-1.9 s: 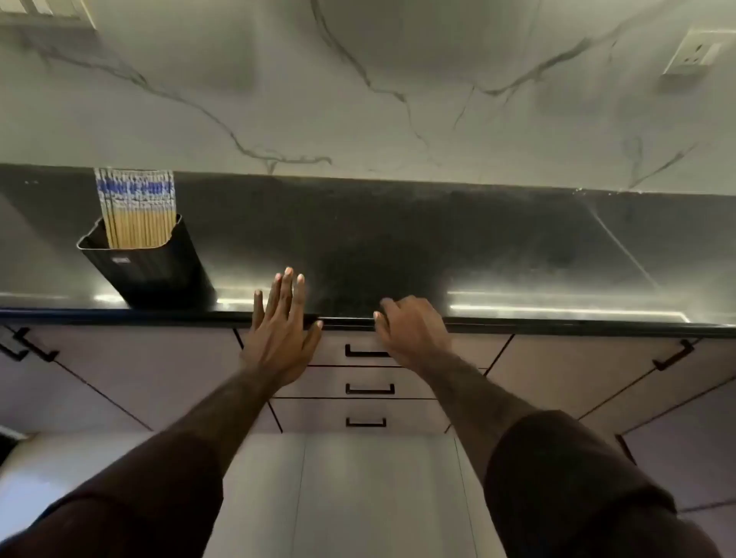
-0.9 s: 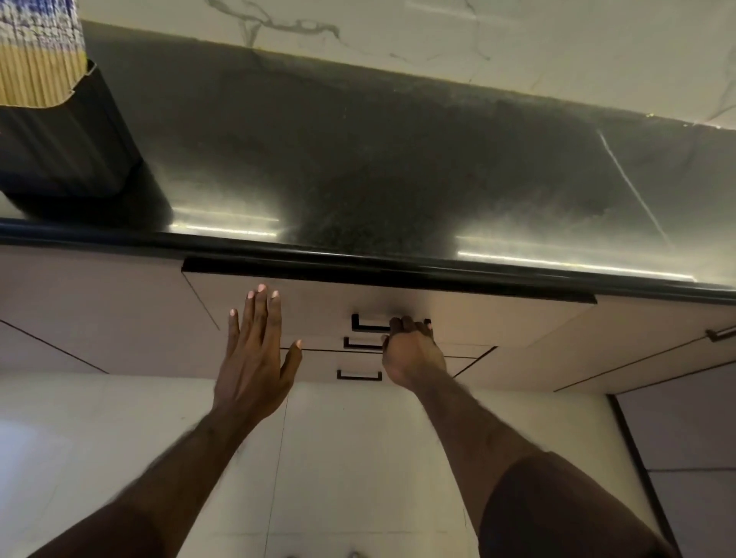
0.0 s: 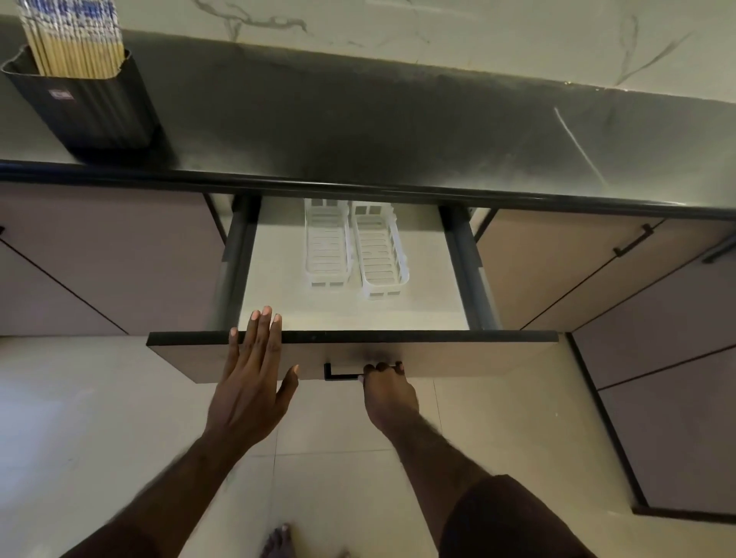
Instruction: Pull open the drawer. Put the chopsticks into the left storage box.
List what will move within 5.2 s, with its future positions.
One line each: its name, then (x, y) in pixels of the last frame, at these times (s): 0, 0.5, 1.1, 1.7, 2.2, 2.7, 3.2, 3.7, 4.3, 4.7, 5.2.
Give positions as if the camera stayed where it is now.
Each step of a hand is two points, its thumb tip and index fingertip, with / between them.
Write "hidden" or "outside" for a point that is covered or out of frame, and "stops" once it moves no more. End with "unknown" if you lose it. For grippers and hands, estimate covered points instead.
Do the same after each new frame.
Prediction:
wide drawer with black handle: (354, 305) (357, 330) (350, 340) stops
bunch of blue-patterned wooden chopsticks: hidden hidden hidden hidden hidden (23, 31) (34, 41) outside outside (168, 117) (334, 254)
left hand: (297, 366)/(278, 316) (298, 403)/(277, 347) (217, 284)/(174, 198) outside outside outside outside outside outside outside (312, 191)/(287, 151)
right hand: (366, 390)/(368, 372) (363, 431)/(365, 412) (251, 262)/(263, 266) outside outside (19, 2)/outside (20, 4)/outside outside outside (141, 171)/(135, 179) (339, 281)/(330, 287)

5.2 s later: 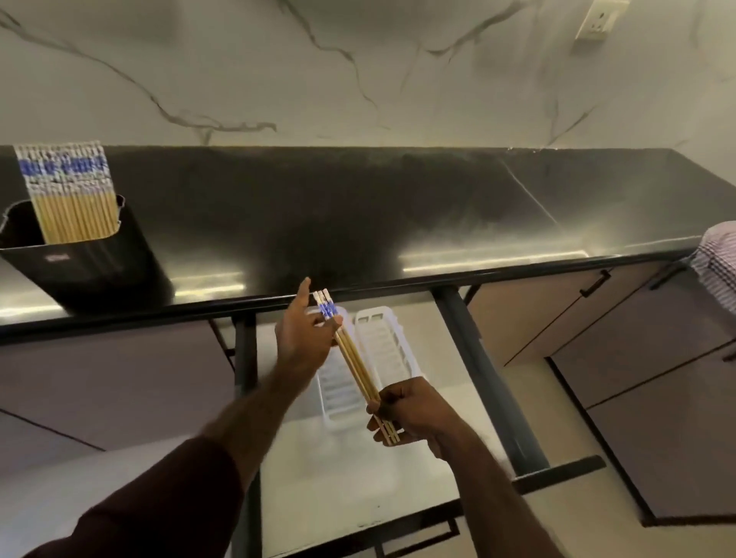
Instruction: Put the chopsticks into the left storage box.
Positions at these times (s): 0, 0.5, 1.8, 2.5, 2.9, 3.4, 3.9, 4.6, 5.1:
bunch of blue-patterned wooden chopsticks: (355, 366) (338, 373) (326, 378) (328, 372) stops
bunch of blue-patterned wooden chopsticks: hidden hidden hidden hidden hidden hidden (27, 202) outside outside
left hand: (336, 320)/(303, 281) (335, 358)/(327, 336) (340, 381)/(341, 359) (223, 269)/(219, 209) outside outside (30, 172)/(11, 149) outside outside
right hand: (378, 408)/(371, 417) (342, 391)/(344, 397) (335, 390)/(338, 381) (254, 263)/(250, 250) outside outside (30, 188)/(40, 174) outside outside

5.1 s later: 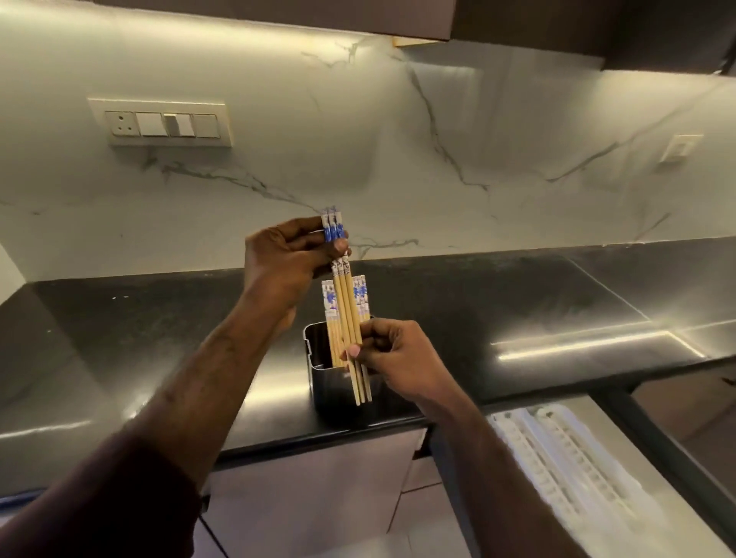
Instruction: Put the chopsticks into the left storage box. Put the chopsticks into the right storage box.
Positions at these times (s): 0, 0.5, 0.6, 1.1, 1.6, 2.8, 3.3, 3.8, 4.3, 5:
bunch of blue-patterned wooden chopsticks: (347, 306) (566, 381) (610, 393) (615, 457) (556, 482) (534, 484) (533, 477) stops
left hand: (345, 247)/(338, 221) (575, 328)/(558, 298) (620, 341)/(600, 313) (607, 411)/(606, 407) (560, 463)/(541, 450) (544, 474)/(532, 451) (584, 433)/(572, 401) (598, 395)/(575, 349) (350, 371)/(352, 333) (319, 290)/(316, 264)
right hand: (350, 350)/(346, 335) (569, 422)/(561, 417) (613, 435)/(603, 429) (637, 488)/(635, 494) (571, 499)/(570, 497) (554, 481)/(549, 478) (603, 430)/(601, 418) (656, 384)/(643, 372) (382, 349)/(381, 336) (331, 304)/(333, 295)

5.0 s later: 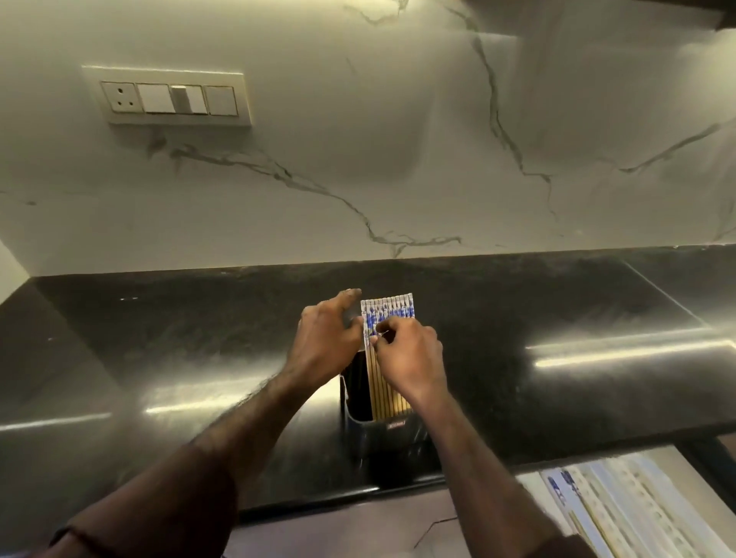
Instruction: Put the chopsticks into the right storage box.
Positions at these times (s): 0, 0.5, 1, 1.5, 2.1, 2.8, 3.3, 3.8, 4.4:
bunch of blue-patterned wooden chopsticks: (371, 362) (369, 362) (368, 340) (370, 298) (516, 551) outside outside (671, 548) (625, 524)
left hand: (360, 317)/(355, 283) (365, 310)/(365, 295) (368, 286)/(373, 268) (376, 217)/(380, 195) (591, 507)/(540, 378) outside outside (667, 520)/(663, 508) (620, 512)/(611, 493)
right hand: (374, 336)/(375, 322) (367, 338)/(373, 325) (363, 346)/(362, 346) (367, 331)/(359, 325) outside/(469, 539) outside outside outside (625, 525)/(629, 530)

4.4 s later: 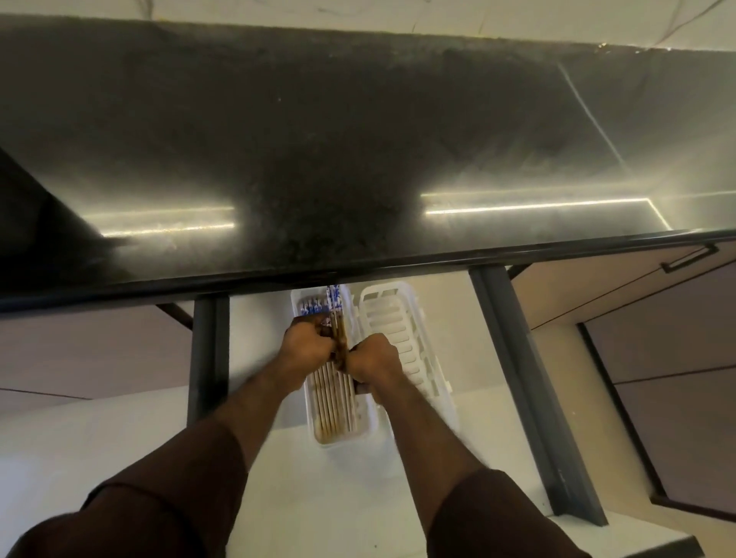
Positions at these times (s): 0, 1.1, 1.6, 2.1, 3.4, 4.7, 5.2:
right hand: (338, 357)/(346, 362) (331, 364)/(334, 365) (323, 368)/(332, 363) (335, 367)/(340, 361) unknown

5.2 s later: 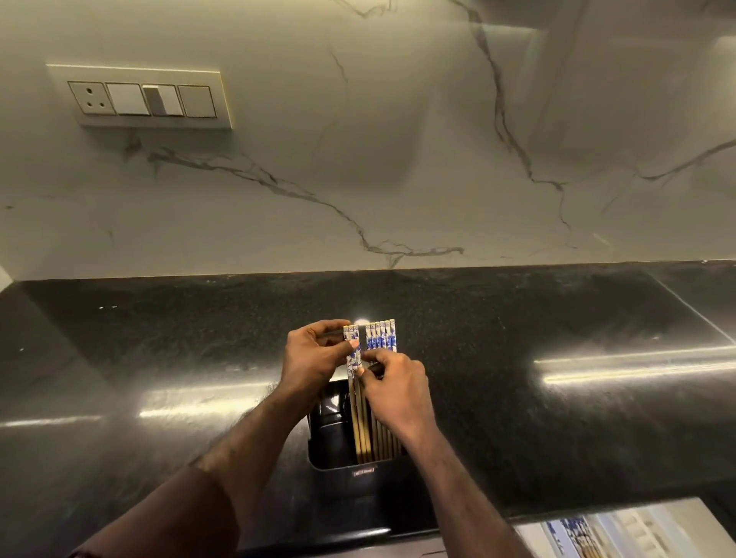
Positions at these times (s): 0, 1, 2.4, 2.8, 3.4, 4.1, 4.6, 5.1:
bunch of blue-patterned wooden chopsticks: (358, 394) (360, 397) outside outside outside outside outside outside
left hand: (356, 344)/(351, 327) (359, 275)/(351, 215) outside outside outside outside/(654, 557) outside outside
right hand: (360, 364)/(363, 344) (358, 419)/(353, 399) outside outside outside outside outside outside

